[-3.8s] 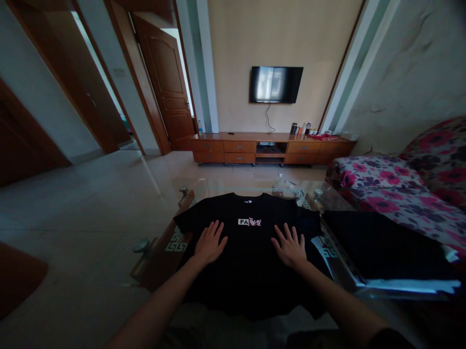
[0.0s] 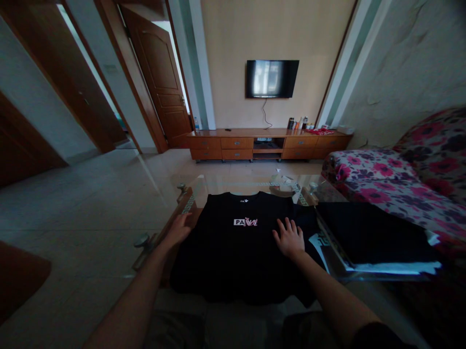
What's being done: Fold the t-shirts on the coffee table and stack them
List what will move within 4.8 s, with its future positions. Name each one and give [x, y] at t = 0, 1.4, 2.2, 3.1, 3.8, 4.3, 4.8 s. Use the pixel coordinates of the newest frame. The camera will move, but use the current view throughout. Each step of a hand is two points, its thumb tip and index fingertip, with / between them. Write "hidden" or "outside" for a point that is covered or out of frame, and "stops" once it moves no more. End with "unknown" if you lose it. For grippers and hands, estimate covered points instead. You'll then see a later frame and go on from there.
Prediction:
left hand: [192, 229]/[196, 215] [199, 222]/[194, 225] [196, 206]/[194, 203] [209, 219]/[206, 210] stops
right hand: [275, 231]/[280, 221] [270, 229]/[276, 220] [268, 227]/[271, 219] [269, 229]/[274, 218] [306, 221]/[315, 225] [305, 222]/[323, 224] [307, 218]/[319, 214]

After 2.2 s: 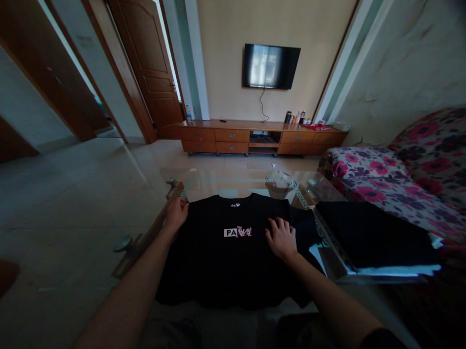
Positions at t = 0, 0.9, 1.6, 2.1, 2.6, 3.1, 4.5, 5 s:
left hand: [187, 204]/[185, 201] [201, 220]/[199, 209] [204, 223]/[199, 211] [204, 222]/[199, 211] unknown
right hand: [268, 229]/[270, 219] [268, 230]/[273, 218] [308, 221]/[316, 225] [306, 222]/[325, 225] [309, 219]/[321, 215] [315, 219]/[313, 209] [302, 246]/[308, 247] [296, 229]/[297, 222]

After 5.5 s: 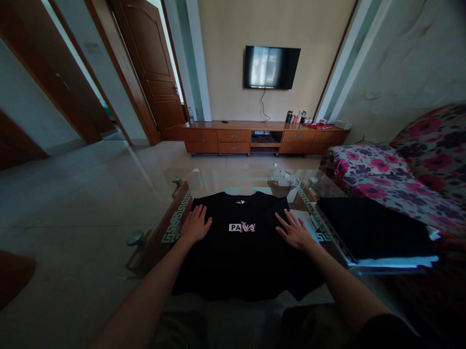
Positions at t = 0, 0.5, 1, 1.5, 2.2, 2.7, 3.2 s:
black t-shirt with chest logo: [243, 245] [243, 246] [243, 246] [248, 236] [248, 235] [250, 240] [252, 249]
right hand: [277, 229]/[277, 215] [277, 228]/[290, 216] [273, 237]/[278, 220] [273, 215]/[279, 203] [279, 213]/[285, 203] [298, 212]/[296, 207] [326, 298]/[329, 310]

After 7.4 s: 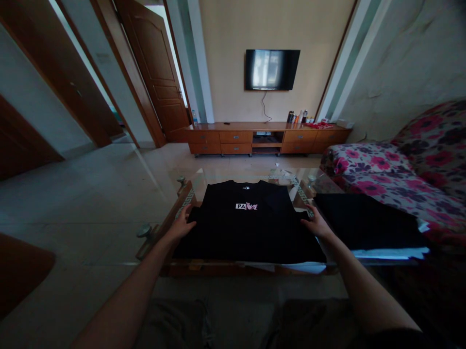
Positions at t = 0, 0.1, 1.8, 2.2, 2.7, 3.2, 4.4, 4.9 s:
left hand: [197, 222]/[194, 208] [193, 224]/[196, 211] [181, 247]/[182, 241] [183, 245]/[178, 241] [211, 228]/[209, 215] [225, 237]/[228, 222] [237, 241]/[234, 220] [212, 237]/[204, 218]
right hand: [300, 220]/[300, 209] [303, 219]/[299, 213] [303, 223]/[306, 211] [304, 223]/[309, 210] [286, 223]/[286, 212] [264, 236]/[266, 220] [257, 235]/[258, 220] [285, 230]/[290, 216]

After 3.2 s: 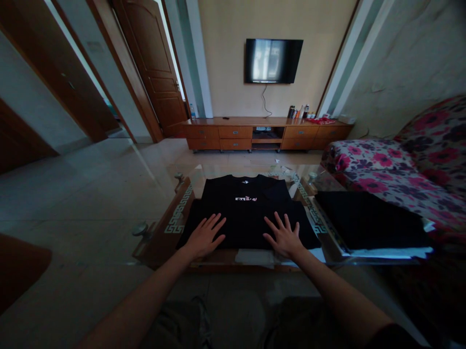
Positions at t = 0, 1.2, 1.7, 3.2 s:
left hand: [225, 236]/[227, 220] [237, 240]/[234, 219] [211, 235]/[203, 217] [204, 220]/[199, 207]
right hand: [265, 235]/[267, 219] [258, 234]/[259, 218] [286, 229]/[292, 215] [287, 218]/[293, 205]

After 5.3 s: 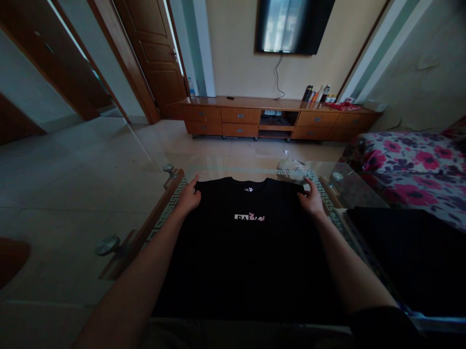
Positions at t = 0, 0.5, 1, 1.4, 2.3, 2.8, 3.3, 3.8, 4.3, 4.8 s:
black t-shirt with chest logo: [249, 247] [251, 250] [257, 290] [254, 282] [253, 276] [255, 275] [256, 275] [255, 268] [252, 271] [253, 271]
left hand: [200, 192]/[199, 178] [194, 184]/[192, 174] [148, 262]/[148, 257] [157, 289]/[170, 269] [215, 268]/[217, 238] [235, 262]/[237, 238] [241, 256]/[244, 240] [232, 250]/[226, 223] [248, 249]/[246, 225] [234, 252]/[225, 222]
right hand: [299, 194]/[304, 181] [316, 194]/[314, 187] [361, 270]/[354, 263] [351, 288]/[338, 269] [296, 278]/[294, 248] [285, 265]/[280, 243] [286, 250]/[282, 231] [294, 242]/[301, 223] [253, 243]/[259, 221] [275, 246]/[280, 225]

